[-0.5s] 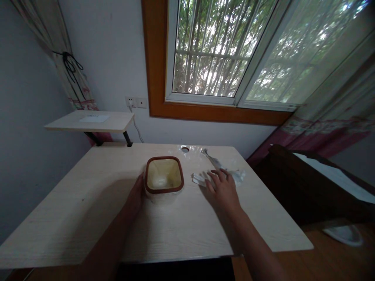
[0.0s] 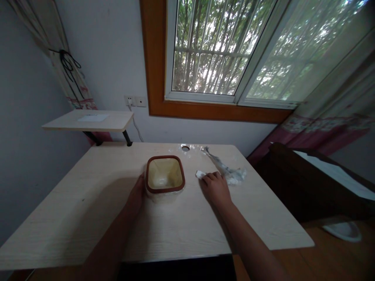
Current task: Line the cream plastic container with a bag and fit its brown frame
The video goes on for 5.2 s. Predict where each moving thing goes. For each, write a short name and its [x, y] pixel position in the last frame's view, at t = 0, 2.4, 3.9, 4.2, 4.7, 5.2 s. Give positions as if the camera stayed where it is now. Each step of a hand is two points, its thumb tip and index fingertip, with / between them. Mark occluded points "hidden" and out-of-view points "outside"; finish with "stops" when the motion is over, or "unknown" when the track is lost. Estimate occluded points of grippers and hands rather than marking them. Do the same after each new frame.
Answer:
small white roll of bags: [202, 176] [214, 170] stops
right hand: [203, 180]/[204, 181] [179, 177]/[175, 164] [181, 175]/[175, 165] [181, 175]/[175, 165] [181, 173]/[177, 161] [173, 171]/[168, 156]

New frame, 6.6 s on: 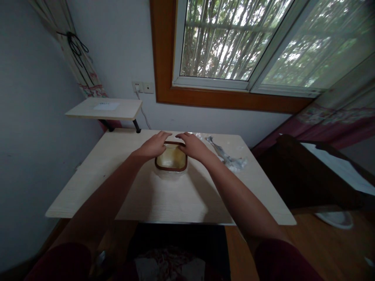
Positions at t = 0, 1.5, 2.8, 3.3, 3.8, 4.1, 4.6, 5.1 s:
left hand: [164, 146]/[173, 137] [173, 174]/[164, 170] [167, 169]/[163, 172] [171, 147]/[168, 140] [167, 149]/[168, 147] [166, 146]/[170, 142] [170, 163]/[163, 168] [166, 160]/[164, 163]
right hand: [181, 145]/[177, 139] [181, 160]/[181, 164] [181, 167]/[181, 168] stops

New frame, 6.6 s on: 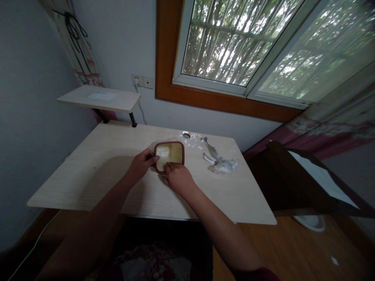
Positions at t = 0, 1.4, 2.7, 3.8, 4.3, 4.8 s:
left hand: [160, 157]/[154, 160] [159, 153]/[153, 156] [164, 156]/[158, 158] [164, 156]/[159, 159] [155, 151]/[152, 156] [152, 150]/[149, 156]
right hand: [164, 177]/[165, 169] [164, 176]/[165, 168] [167, 152]/[167, 148] [162, 168]/[165, 167] [182, 161]/[177, 158] [174, 170]/[172, 164]

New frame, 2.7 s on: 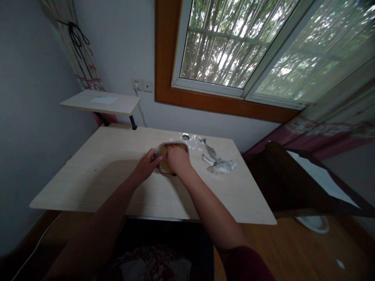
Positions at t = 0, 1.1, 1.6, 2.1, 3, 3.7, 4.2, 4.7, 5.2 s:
cream plastic container with brown frame and clear liner: [172, 158] [175, 159] [166, 158] [162, 160] [163, 157] stops
left hand: [163, 157]/[158, 159] [163, 157]/[159, 160] [155, 152]/[152, 157] [151, 151]/[149, 157] [159, 170]/[162, 164] [157, 173]/[144, 149] [157, 174]/[145, 150] [156, 173]/[149, 154] unknown
right hand: [167, 154]/[167, 149] [162, 169]/[165, 169] [181, 162]/[176, 159] [173, 171]/[172, 165] [172, 171]/[172, 159] [172, 174]/[170, 173] [171, 179]/[168, 174] [177, 173]/[176, 170] [169, 175]/[174, 159]

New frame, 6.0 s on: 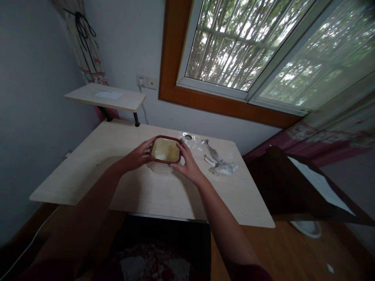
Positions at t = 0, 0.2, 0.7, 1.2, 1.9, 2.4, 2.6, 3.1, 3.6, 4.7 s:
cream plastic container with brown frame and clear liner: [166, 154] [166, 154] [167, 154] [166, 155] [177, 157] [204, 148] [214, 147] [218, 153] [222, 154] [223, 154]
left hand: [155, 158]/[157, 138] [155, 152]/[156, 138] [156, 151]/[155, 138] [152, 153]/[155, 142] [163, 155]/[165, 144] [157, 162]/[159, 158] [155, 164]/[159, 163] [156, 164]/[159, 166] [156, 165]/[159, 166] [157, 168]/[161, 167]
right hand: [169, 166]/[176, 143] [172, 162]/[176, 144] [173, 161]/[175, 147] [173, 166]/[183, 145] [190, 158]/[192, 146] [219, 145]/[219, 140] [229, 143]/[229, 139] [231, 149]/[231, 145] [235, 149]/[236, 147] [180, 179]/[177, 174]

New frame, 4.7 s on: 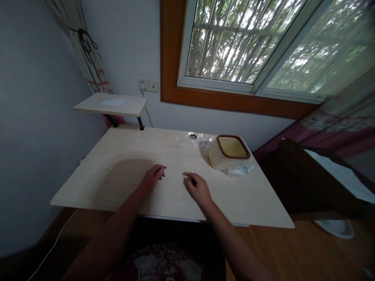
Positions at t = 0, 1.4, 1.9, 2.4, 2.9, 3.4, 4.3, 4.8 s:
cream plastic container with brown frame and clear liner: [230, 152] [230, 152] [230, 152] [230, 152] [230, 152] [229, 151] [196, 148] [177, 154]
left hand: [163, 170]/[167, 169] [163, 165]/[160, 147] [162, 165]/[161, 147] [163, 164]/[161, 147] [160, 167]/[163, 162] [160, 171]/[164, 165] [156, 169]/[161, 163] [147, 165]/[149, 162]
right hand: [187, 180]/[184, 175] [181, 165]/[190, 149] [181, 166]/[191, 149] [183, 164]/[189, 149] [209, 160]/[207, 155] [222, 158]/[225, 153] [208, 160]/[204, 156] [191, 163]/[187, 159]

